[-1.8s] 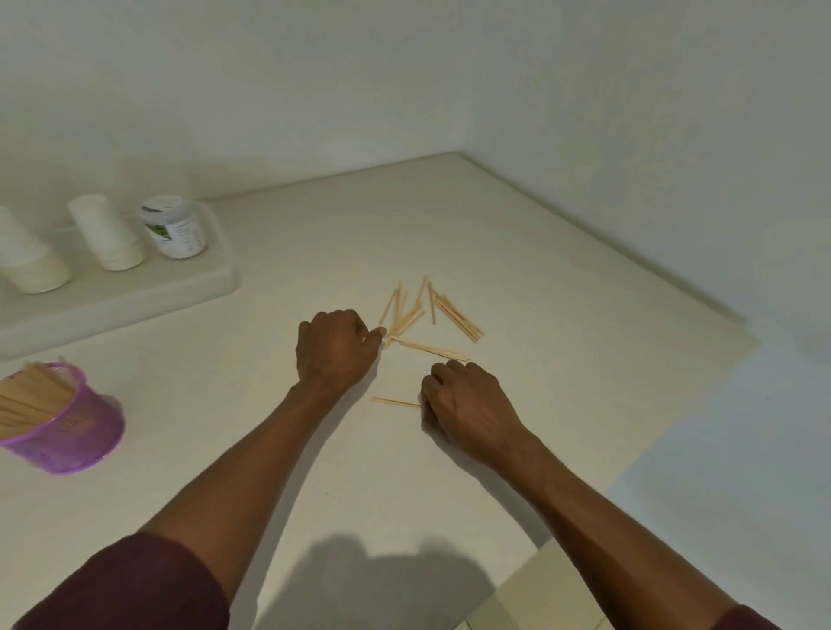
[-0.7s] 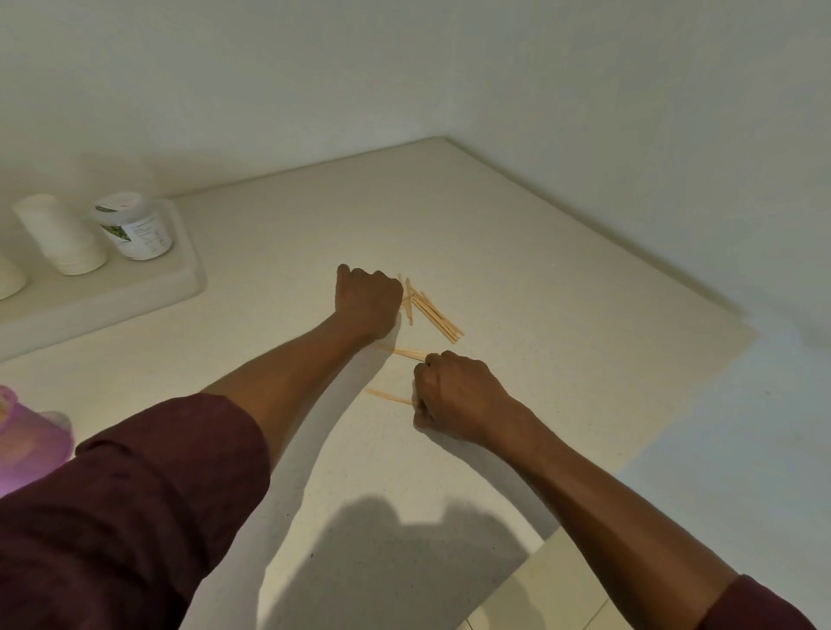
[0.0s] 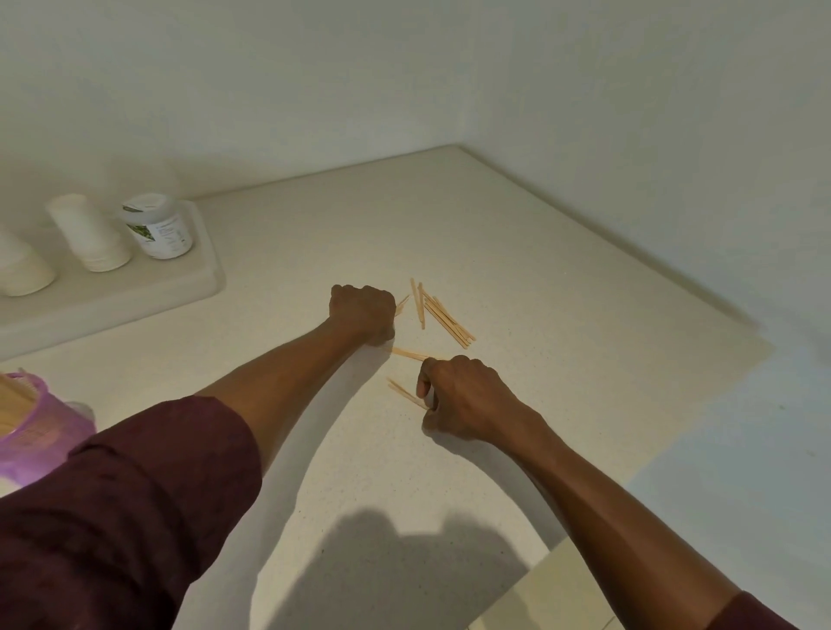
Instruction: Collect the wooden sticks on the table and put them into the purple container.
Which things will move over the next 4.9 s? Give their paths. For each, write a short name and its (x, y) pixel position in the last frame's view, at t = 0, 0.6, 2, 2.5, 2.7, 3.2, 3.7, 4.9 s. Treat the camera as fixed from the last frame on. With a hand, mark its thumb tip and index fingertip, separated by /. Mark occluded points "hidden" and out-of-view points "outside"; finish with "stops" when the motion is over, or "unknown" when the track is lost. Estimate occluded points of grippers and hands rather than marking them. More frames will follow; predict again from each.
small bunch of wooden sticks: (399, 308) hidden outside outside hidden hidden hidden hidden
pair of wooden sticks: (408, 394) (426, 366) outside hidden hidden hidden hidden hidden
bundle of wooden sticks: (448, 320) (448, 320) (448, 320) (448, 320) (448, 320) (448, 320) (435, 311) (434, 310)
left hand: (385, 325)/(374, 314) (351, 325)/(359, 326) outside outside (39, 379)/outside (71, 359)/(13, 350) (383, 364)/(340, 357) (406, 354)/(397, 356)
right hand: (428, 416)/(423, 391) (438, 395)/(438, 386) outside (59, 370)/(38, 350) (148, 367)/(127, 355) (360, 326)/(355, 317) (446, 322)/(454, 307) (442, 312)/(451, 300)

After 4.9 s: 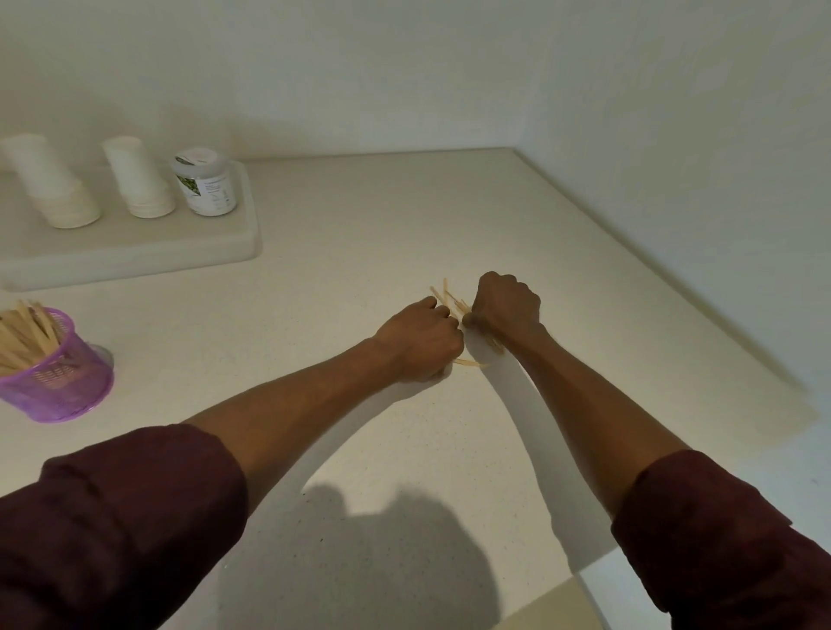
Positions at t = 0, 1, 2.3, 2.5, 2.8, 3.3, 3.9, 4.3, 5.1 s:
bundle of wooden sticks: (467, 313) (414, 310) outside outside outside hidden hidden hidden hidden
few thin wooden sticks: hidden (334, 277) outside outside outside hidden hidden hidden hidden
wooden stick: (445, 294) (445, 294) (445, 294) (445, 294) (445, 294) (445, 294) (445, 294) (447, 299) (420, 290)
wooden stick: hidden (472, 348) (472, 348) (472, 348) (472, 348) (472, 348) (472, 348) (466, 336) (462, 334)
left hand: (433, 353)/(424, 353) (326, 296)/(315, 300) outside outside outside (18, 308)/outside (343, 274)/(337, 279) (454, 300)/(420, 297) (451, 304)/(443, 292)
right hand: (475, 317)/(487, 306) (419, 312)/(424, 315) outside/(7, 253) (14, 284)/(25, 284) (33, 313)/(37, 304) (65, 305)/(74, 309) (348, 325)/(343, 334) (475, 345)/(487, 338) (469, 350)/(492, 345)

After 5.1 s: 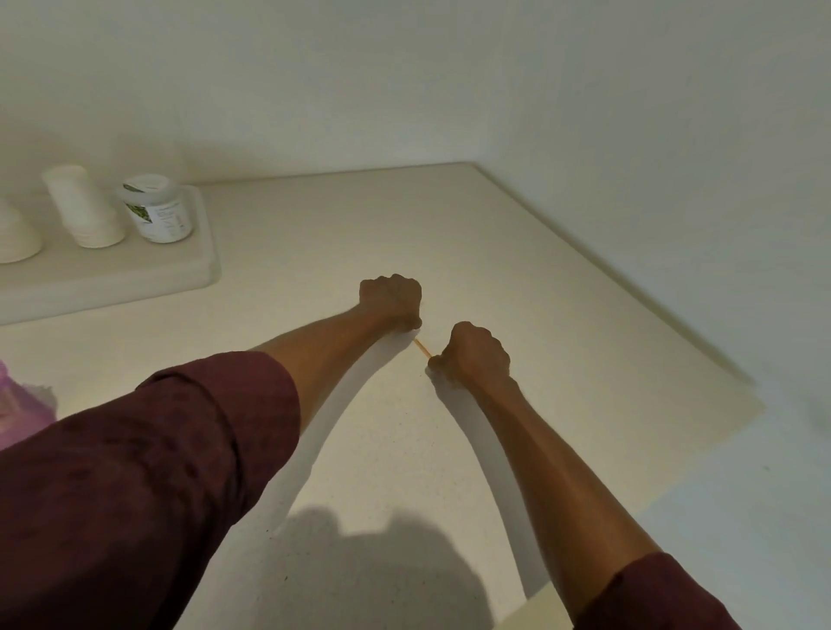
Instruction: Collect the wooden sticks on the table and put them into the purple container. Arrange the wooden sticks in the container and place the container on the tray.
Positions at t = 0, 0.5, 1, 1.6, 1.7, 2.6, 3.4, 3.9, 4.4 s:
purple mesh container: (18, 409) (18, 409) (18, 409) (18, 409) (18, 409) outside (8, 401) (159, 392) (205, 386)
wooden stick: (383, 309) (363, 304) outside outside outside hidden hidden hidden hidden
wooden stick: (426, 351) (421, 342) (216, 333) outside outside hidden hidden hidden hidden
left hand: (415, 321)/(407, 309) (353, 318)/(338, 320) outside/(2, 312) outside outside (23, 415)/outside (71, 423)/outside (137, 458)/(28, 408) (127, 455)/(29, 409)
right hand: (434, 366)/(455, 360) (432, 355)/(436, 349) (231, 354)/(229, 346) outside outside outside outside (115, 425)/(159, 315) (166, 411)/(219, 291)

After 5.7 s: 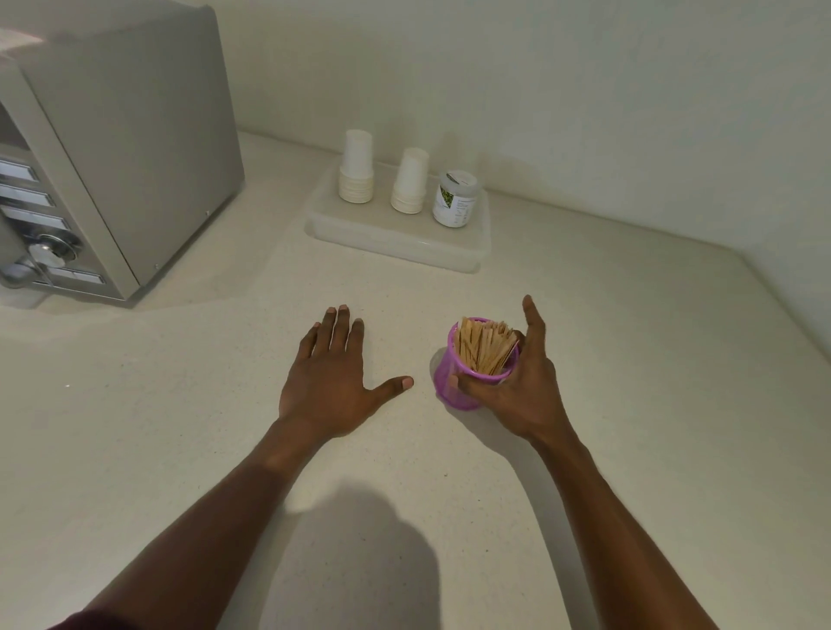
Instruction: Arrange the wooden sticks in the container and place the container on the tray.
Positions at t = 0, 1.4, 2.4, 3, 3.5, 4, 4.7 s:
left hand: (408, 375)/(356, 313) (480, 424)/(435, 324) (503, 399)/(464, 339) (501, 399)/(463, 338) (485, 410)/(469, 338) (469, 406)/(469, 334) (462, 411)/(471, 339)
right hand: (454, 375)/(524, 298) (485, 365)/(477, 327) (456, 373)/(457, 309) (475, 328)/(475, 307) (496, 313)/(483, 313) (469, 380)/(494, 310) (457, 392)/(503, 320)

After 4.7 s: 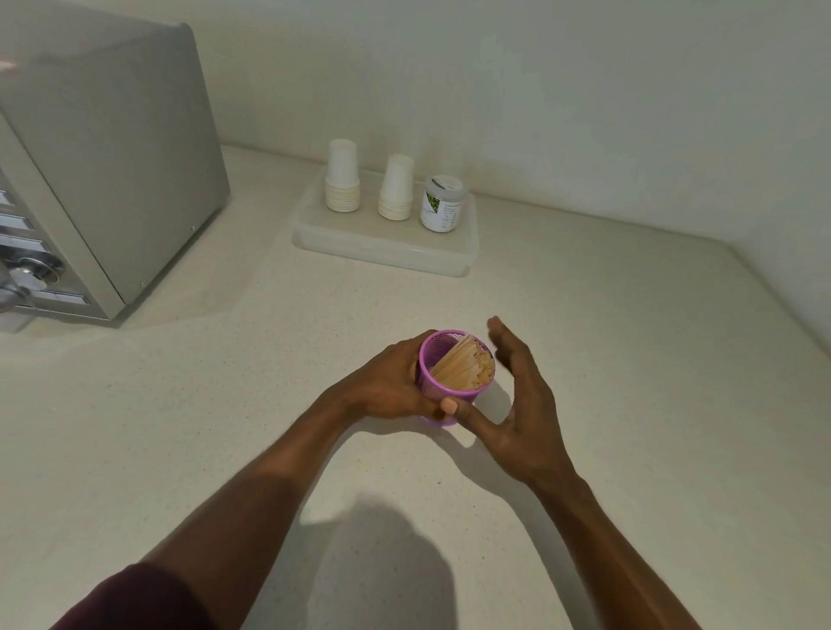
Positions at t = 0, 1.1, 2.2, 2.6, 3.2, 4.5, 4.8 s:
left hand: (454, 416)/(460, 343) (446, 437)/(445, 338) (448, 439)/(442, 342) (448, 440)/(443, 341) (463, 418)/(451, 352) (457, 413)/(435, 353) (457, 418)/(438, 355)
right hand: (446, 398)/(489, 324) (448, 397)/(495, 334) (454, 404)/(501, 343) (456, 404)/(499, 344) (452, 411)/(502, 339) (439, 404)/(474, 325) (430, 411)/(489, 340)

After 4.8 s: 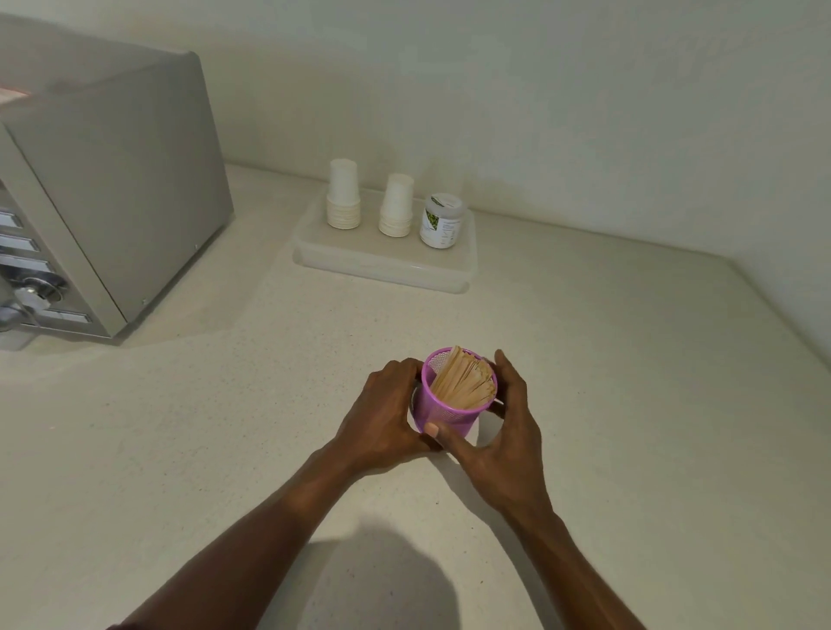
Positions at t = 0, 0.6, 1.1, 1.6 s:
purple mesh container: (454, 392) (441, 354) (385, 204) (348, 213)
left hand: (455, 437)/(436, 373) (374, 403)/(349, 329) (372, 389)/(350, 326) (373, 388)/(331, 317)
right hand: (427, 430)/(486, 358) (419, 382)/(470, 321) (370, 216)/(413, 169) (333, 218)/(364, 182)

